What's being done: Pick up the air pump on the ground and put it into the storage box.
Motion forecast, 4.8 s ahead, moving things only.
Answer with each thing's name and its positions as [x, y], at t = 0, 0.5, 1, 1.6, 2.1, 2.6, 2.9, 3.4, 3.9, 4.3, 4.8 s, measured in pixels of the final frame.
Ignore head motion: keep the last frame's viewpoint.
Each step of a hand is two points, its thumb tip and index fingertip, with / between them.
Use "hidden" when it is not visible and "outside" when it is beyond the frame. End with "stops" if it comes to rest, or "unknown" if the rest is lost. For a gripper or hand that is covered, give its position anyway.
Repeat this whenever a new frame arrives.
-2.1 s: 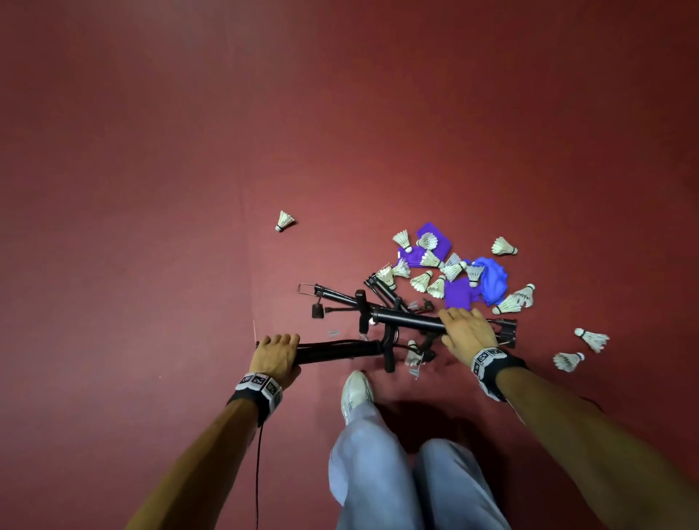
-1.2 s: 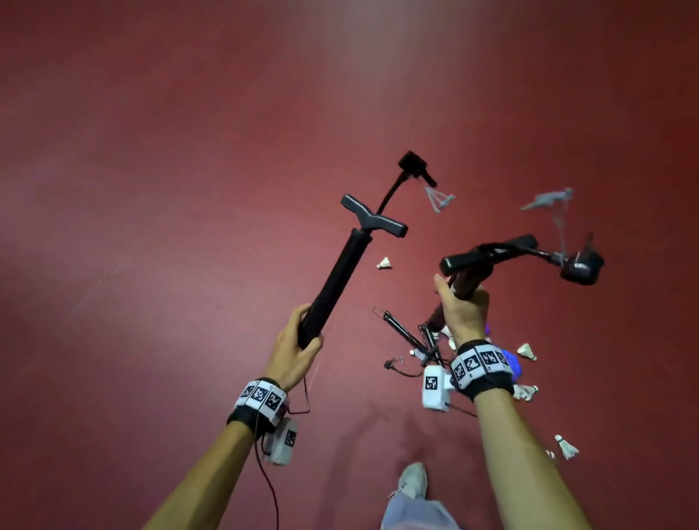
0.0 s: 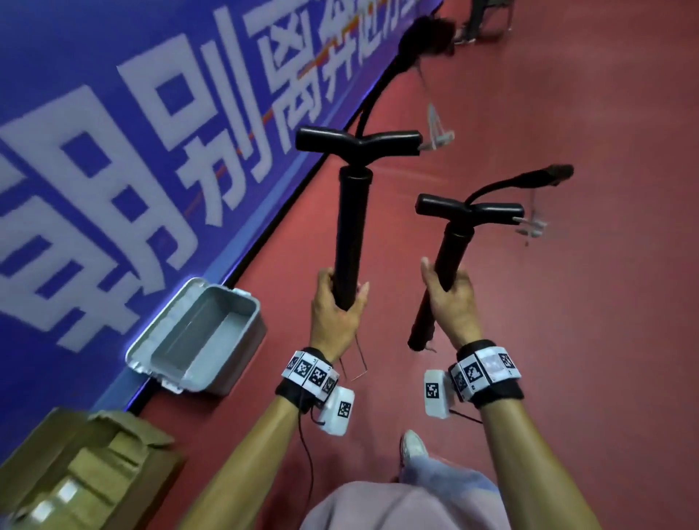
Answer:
black air pump: [351, 240] [184, 269] [87, 301] [119, 271] [158, 298] [196, 354] [194, 368] [207, 353] [237, 353] [238, 359] [223, 361]
black air pump: [442, 275] [297, 242] [178, 249] [166, 246] [157, 285] [191, 340] [193, 352] [229, 330] [244, 287] [214, 300] [223, 345]
left hand: [368, 287]/[346, 285] [208, 291]/[189, 300] [101, 316]/[79, 323] [121, 271]/[118, 282] [158, 290]/[159, 299] [202, 350]/[205, 355] [195, 369]/[187, 375] [205, 369]/[201, 365] [220, 362]/[220, 361] [222, 367]/[222, 374] [211, 371]/[214, 371]
right hand: [424, 259]/[429, 268] [283, 245]/[287, 233] [157, 241]/[164, 241] [153, 239]/[159, 229] [140, 281]/[151, 290] [171, 344]/[178, 345] [166, 354]/[179, 357] [218, 332]/[224, 331] [230, 303]/[229, 297] [211, 311]/[200, 315] [214, 358]/[210, 363]

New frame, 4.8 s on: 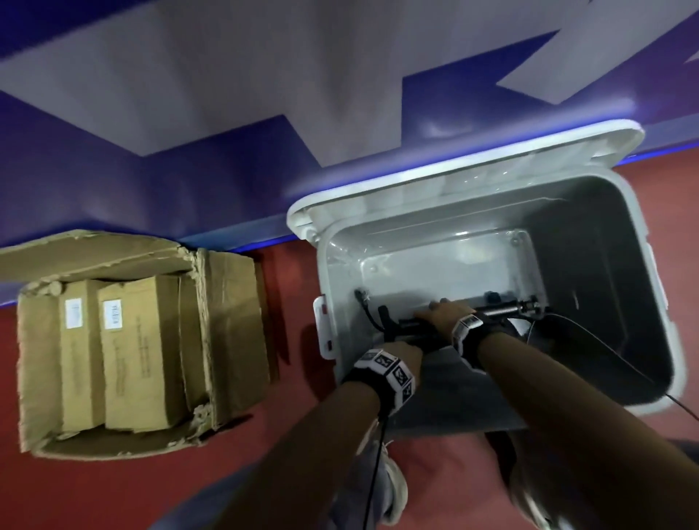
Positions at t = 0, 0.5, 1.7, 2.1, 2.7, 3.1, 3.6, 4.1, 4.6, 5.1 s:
black air pump: [435, 343] [450, 345] [450, 345] [450, 345] hidden hidden hidden hidden hidden hidden
left hand: [404, 368]/[406, 361] [465, 326]/[461, 324] unknown
right hand: [428, 325]/[412, 313] [515, 239]/[504, 220] unknown

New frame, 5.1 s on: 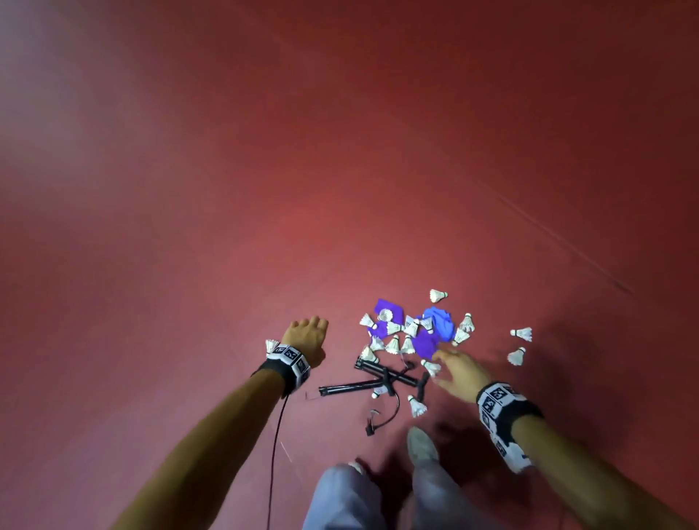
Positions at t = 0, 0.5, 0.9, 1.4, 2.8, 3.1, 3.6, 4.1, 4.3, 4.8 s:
black air pump: [353, 386] [353, 386] [353, 386] [354, 393] [569, 339] outside hidden hidden hidden hidden
black air pump: [390, 374] [390, 374] [384, 371] [390, 373] outside hidden hidden hidden hidden hidden
left hand: [325, 346]/[324, 318] [306, 380]/[310, 364] [331, 392]/[329, 379] [330, 398]/[336, 385] [484, 436]/[502, 418] outside unknown
right hand: [434, 380]/[435, 363] [416, 392]/[424, 377] [400, 392]/[407, 376] [399, 380]/[404, 364] outside unknown

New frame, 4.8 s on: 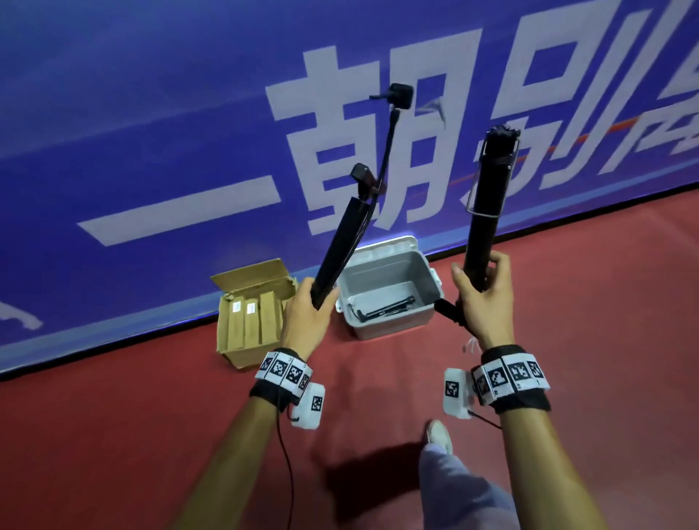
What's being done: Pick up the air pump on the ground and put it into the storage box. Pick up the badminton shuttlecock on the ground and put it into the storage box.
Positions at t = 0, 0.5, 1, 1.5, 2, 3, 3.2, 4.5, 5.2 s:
black air pump: [341, 249] [368, 219] [363, 216] [377, 267] [385, 310] [376, 319] [376, 310] [374, 241] [374, 241]
black air pump: [484, 224] [449, 134] [399, 157] [393, 236] [393, 272] [379, 302] [378, 291] [375, 230] [375, 230]
left hand: [336, 289]/[323, 297] [358, 235]/[348, 235] [352, 217]/[345, 216] [358, 255]/[356, 253] [367, 296]/[365, 293] [368, 314]/[369, 302] [369, 302]/[370, 293] [326, 43]/[317, 33] [252, 116]/[232, 107]
right hand: [454, 267]/[475, 259] [452, 176]/[463, 163] [406, 178]/[410, 166] [403, 235]/[405, 230] [400, 268]/[398, 262] [383, 298]/[377, 287] [384, 283]/[381, 273] [381, 41]/[382, 37] [282, 101]/[273, 97]

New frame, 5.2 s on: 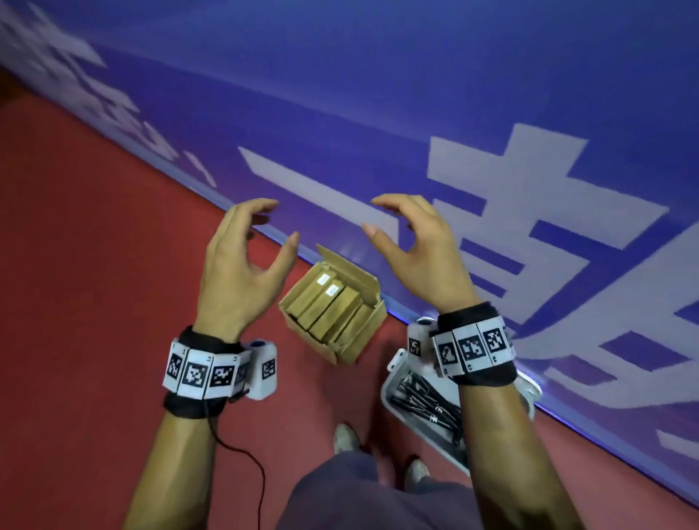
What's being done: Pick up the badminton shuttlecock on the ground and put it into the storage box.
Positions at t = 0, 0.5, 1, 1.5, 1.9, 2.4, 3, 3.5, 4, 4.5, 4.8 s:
left hand: [293, 235]/[279, 208] outside outside outside outside outside outside outside outside outside outside
right hand: [371, 225]/[376, 205] outside outside outside outside outside outside outside outside outside outside

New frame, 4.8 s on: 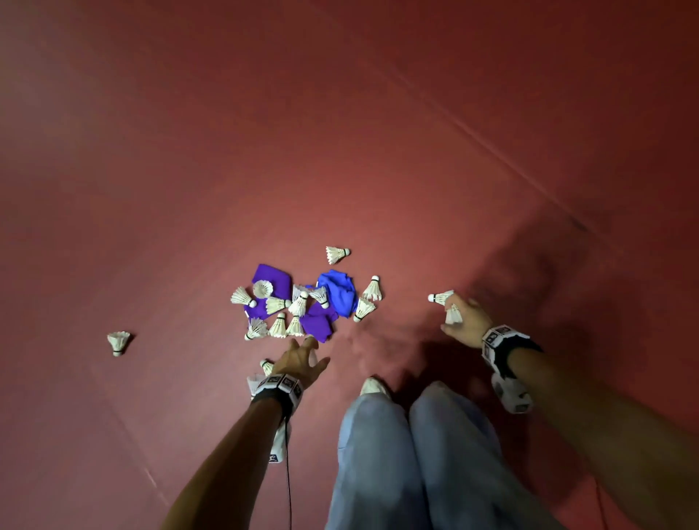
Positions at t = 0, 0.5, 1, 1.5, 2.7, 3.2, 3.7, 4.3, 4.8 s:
white feather shuttlecock: [311, 353] [344, 193] hidden hidden hidden hidden hidden hidden hidden
white feather shuttlecock: [453, 315] [638, 134] hidden hidden hidden hidden hidden hidden hidden
left hand: [327, 359]/[315, 347] [351, 254]/[372, 180] unknown
right hand: [445, 330]/[448, 313] [614, 167]/[684, 95] unknown

